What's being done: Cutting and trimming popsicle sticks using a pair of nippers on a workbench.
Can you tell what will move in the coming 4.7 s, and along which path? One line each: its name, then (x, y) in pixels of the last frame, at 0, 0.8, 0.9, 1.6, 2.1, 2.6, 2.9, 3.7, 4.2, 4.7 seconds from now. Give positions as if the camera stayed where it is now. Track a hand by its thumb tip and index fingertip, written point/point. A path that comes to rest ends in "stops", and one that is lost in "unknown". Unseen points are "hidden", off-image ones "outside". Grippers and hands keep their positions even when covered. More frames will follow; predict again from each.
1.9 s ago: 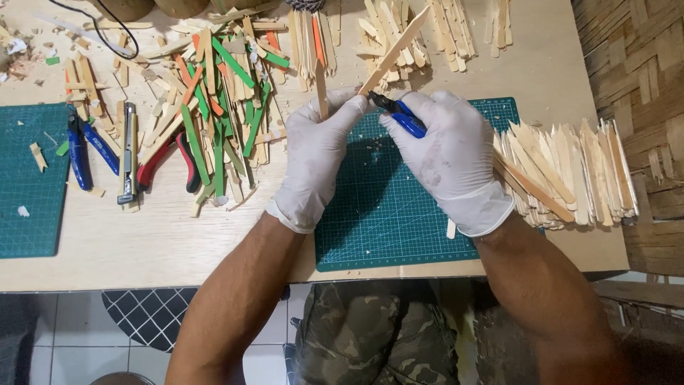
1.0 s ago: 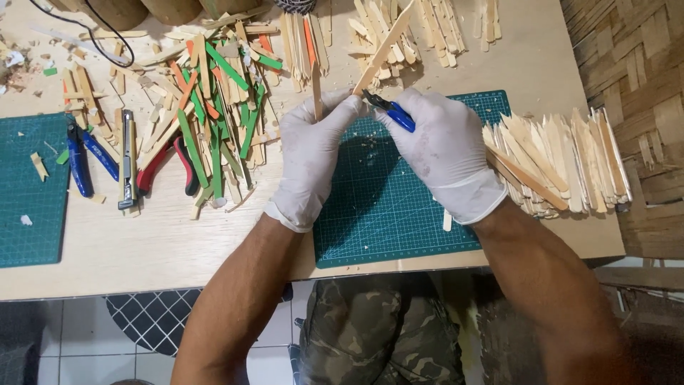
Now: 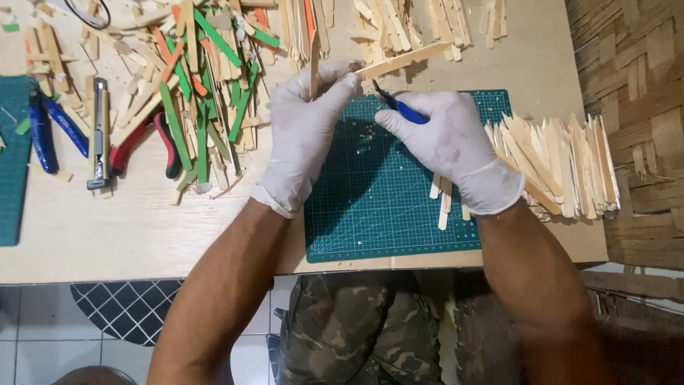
blue-handled nippers: (400, 106) (399, 110) (399, 110) (397, 111) (396, 110) (396, 113) (391, 104) (455, 64) (457, 67) (478, 62)
pointed wooden popsicle stick: (401, 61) (403, 79) (403, 79) (398, 74) (398, 70) (402, 73) (396, 63) (404, 64) (402, 72) (402, 85)
notched wooden popsicle stick: (314, 66) (322, 73) (322, 73) (320, 72) (315, 69) (314, 68) (311, 67) (325, 74) (341, 91) (341, 88)
left hand: (358, 79)/(357, 64) (361, 88)/(362, 77) (360, 87)/(360, 77) (360, 87)/(361, 82) (358, 87)/(361, 96) (363, 90)/(363, 89) (354, 83)/(356, 90) (366, 84)/(367, 81) (374, 96)/(375, 102) (384, 113)/(382, 91)
right hand: (377, 117)/(388, 125) (376, 121)/(384, 122) (377, 120)/(384, 124) (375, 119)/(393, 140) (374, 110)/(414, 139) (373, 121)/(389, 147) (382, 109)/(407, 98) (424, 66)/(417, 72) (421, 67)/(413, 65) (436, 57)/(434, 69)

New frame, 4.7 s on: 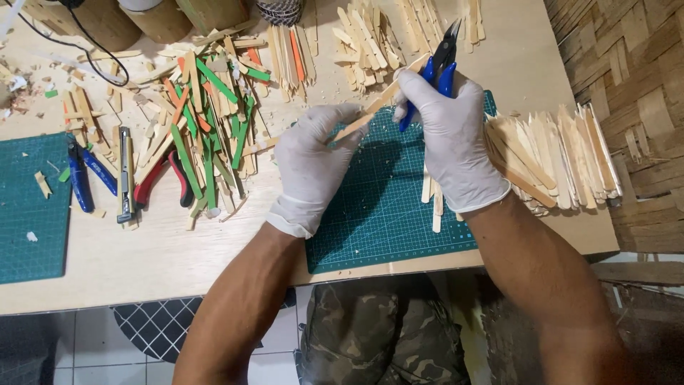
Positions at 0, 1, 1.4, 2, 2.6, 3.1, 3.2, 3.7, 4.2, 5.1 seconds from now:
blue-handled nippers: (439, 71) (391, 96) (429, 60) (466, 77) (499, 173) (468, 184) (469, 187) (507, 173) (488, 185) (488, 182)
pointed wooden popsicle stick: (383, 98) (344, 70) (356, 44) stops
notched wooden popsicle stick: (320, 110) (320, 105) (320, 92) (322, 71) (390, 92) (369, 115) (368, 119) (374, 116) (375, 116) (383, 114)
left hand: (363, 127)/(357, 108) (367, 111)/(358, 105) (286, 76)/(326, 78) (311, 85)/(332, 91) (391, 87)/(397, 101) (370, 96)/(377, 97) (369, 96)/(375, 96) (376, 104)/(385, 117) (377, 105)/(385, 115) (393, 111)/(388, 98)
right hand: (400, 71)/(401, 82) (352, 121)/(362, 107) (395, 85)/(399, 70) (449, 103)/(467, 115) (490, 181)/(497, 172) (453, 202)/(466, 185) (455, 203)/(466, 186) (485, 189)/(484, 187) (467, 199)/(488, 181) (480, 203)/(490, 187)

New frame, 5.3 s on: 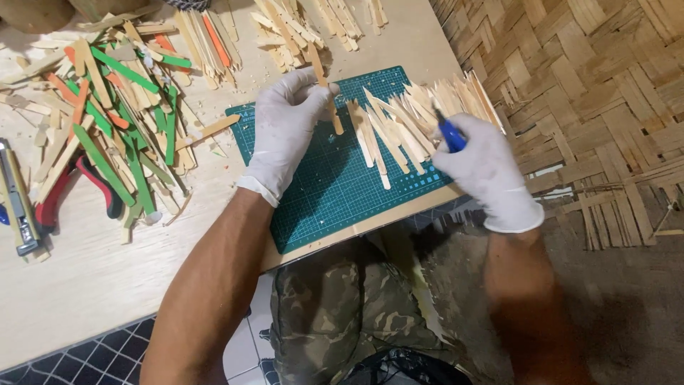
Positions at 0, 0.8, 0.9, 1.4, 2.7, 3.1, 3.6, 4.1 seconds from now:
blue-handled nippers: (448, 130) (334, 54) (324, 48) (328, 62) (349, 48) (349, 49) (350, 49) (358, 38)
notched wooden popsicle stick: (325, 90) (280, 64) (281, 63) (283, 57) (320, 94) (321, 94) (322, 92) (332, 104)
plain wooden popsicle stick: hidden (288, 54) (277, 51) (286, 61) (321, 88) (321, 88) (322, 88) (332, 99)
left hand: (335, 86)/(320, 68) (299, 70)/(297, 48) (289, 63)/(286, 38) (303, 66)/(299, 47) (323, 107)/(316, 88) (323, 106)/(316, 88) (324, 104)/(318, 87) (339, 103)/(341, 99)
right hand: (435, 154)/(432, 146) (305, 89)/(315, 71) (295, 85)/(302, 65) (305, 101)/(309, 80) (324, 73)/(325, 56) (324, 72)/(324, 55) (326, 72)/(325, 55) (330, 68)/(334, 49)

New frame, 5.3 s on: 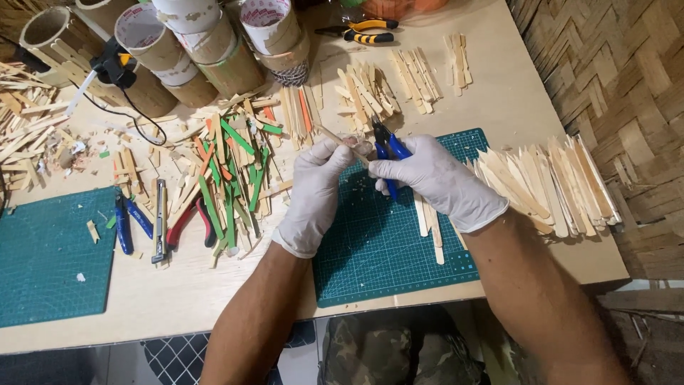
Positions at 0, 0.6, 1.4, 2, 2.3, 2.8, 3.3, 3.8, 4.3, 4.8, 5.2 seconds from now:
blue-handled nippers: (387, 147) (394, 143) (404, 135) (405, 129) (384, 149) (400, 143) (412, 126) (389, 153) (385, 158) (382, 160) (380, 161)
notched wooden popsicle stick: (342, 145) (330, 153) (371, 152) (365, 141) (347, 132) (353, 131) (369, 149) (353, 133) stops
plain wooden popsicle stick: (345, 147) (352, 152) (374, 151) (370, 138) (351, 127) (357, 126) (372, 146) (357, 128) stops
left hand: (354, 143)/(356, 135) (353, 152)/(358, 146) (360, 158)/(368, 143) (358, 152)/(371, 151) (344, 143)/(355, 136) (347, 144)/(361, 143) (362, 154)/(375, 161) (347, 142)/(358, 143) (348, 144)/(357, 147) (347, 144)/(356, 150) (347, 144)/(356, 158)
right hand: (361, 165)/(369, 163) (365, 140)/(368, 156) (385, 137)/(394, 144) (381, 138)/(383, 131) (376, 154)/(377, 143) (371, 149)/(379, 143) (381, 134)/(381, 130) (376, 158)/(376, 143) (371, 164)/(377, 160) stops

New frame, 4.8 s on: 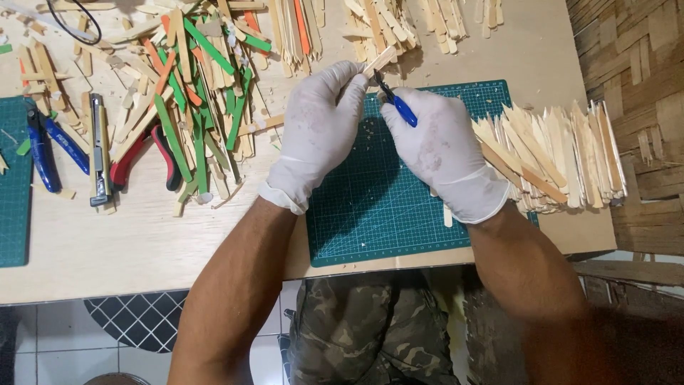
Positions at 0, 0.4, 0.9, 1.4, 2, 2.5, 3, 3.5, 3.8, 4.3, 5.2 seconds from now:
blue-handled nippers: (398, 104) (396, 105) (395, 105) (397, 102) (396, 103) (410, 108) (418, 103) (415, 109) (414, 109) (416, 107) (408, 106)
notched wooden popsicle stick: (373, 67) (372, 68) (372, 66) (378, 68) (376, 69) (375, 72) (378, 87) (380, 96) stops
plain wooden popsicle stick: (378, 62) (377, 63) (377, 60) (383, 63) (380, 64) (381, 68) (383, 84) (387, 92) stops
left hand: (365, 77)/(373, 86) (365, 76)/(372, 97) (363, 76)/(373, 86) (368, 79)/(380, 86) (367, 81)/(373, 90) (370, 83)/(380, 80) (370, 100)/(377, 94) (373, 105)/(382, 102) (372, 106)/(381, 102) (373, 107)/(379, 104) (376, 103)/(388, 120)
right hand: (384, 107)/(389, 107) (384, 106)/(387, 108) (373, 117)/(398, 133) (378, 100)/(404, 122) (382, 102)/(403, 126) (394, 110)/(404, 102) (401, 110)/(405, 100) (401, 114)/(402, 102) (402, 111)/(402, 106) (402, 112)/(412, 106) (395, 106)/(420, 98)

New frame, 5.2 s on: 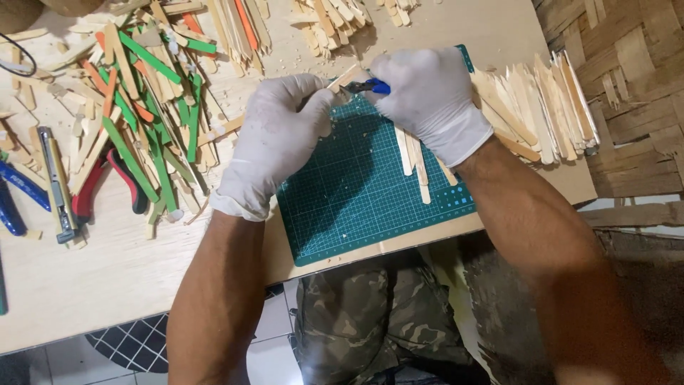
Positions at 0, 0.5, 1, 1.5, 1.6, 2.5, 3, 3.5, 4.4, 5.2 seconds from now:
blue-handled nippers: (370, 87) (395, 64) (408, 36) (441, 16) (440, 17) (446, 12) (444, 16) (386, 49) (352, 76) (351, 82)
notched wooden popsicle stick: (339, 83) (331, 63) (349, 79) hidden hidden hidden hidden hidden hidden hidden
plain wooden popsicle stick: (344, 78) (337, 56) (354, 73) (369, 68) (368, 69) (370, 65) (368, 72) outside (332, 5) (330, 6)
left hand: (332, 89)/(348, 104) (327, 76)/(334, 82) (347, 86)/(349, 91) (344, 87)/(351, 97) (345, 89)/(352, 100) (352, 98)/(354, 81) (349, 95)/(351, 86) (300, 49)/(303, 46) (323, 59)/(325, 63) (325, 61)/(327, 62)
right hand: (357, 89)/(381, 76) (373, 68)/(375, 53) (356, 58)/(366, 64) (392, 31)/(403, 41) (391, 31)/(403, 40) (395, 28)/(411, 30) (394, 30)/(411, 34) (359, 53)/(362, 65) (345, 83)/(348, 74) (344, 85)/(347, 78)

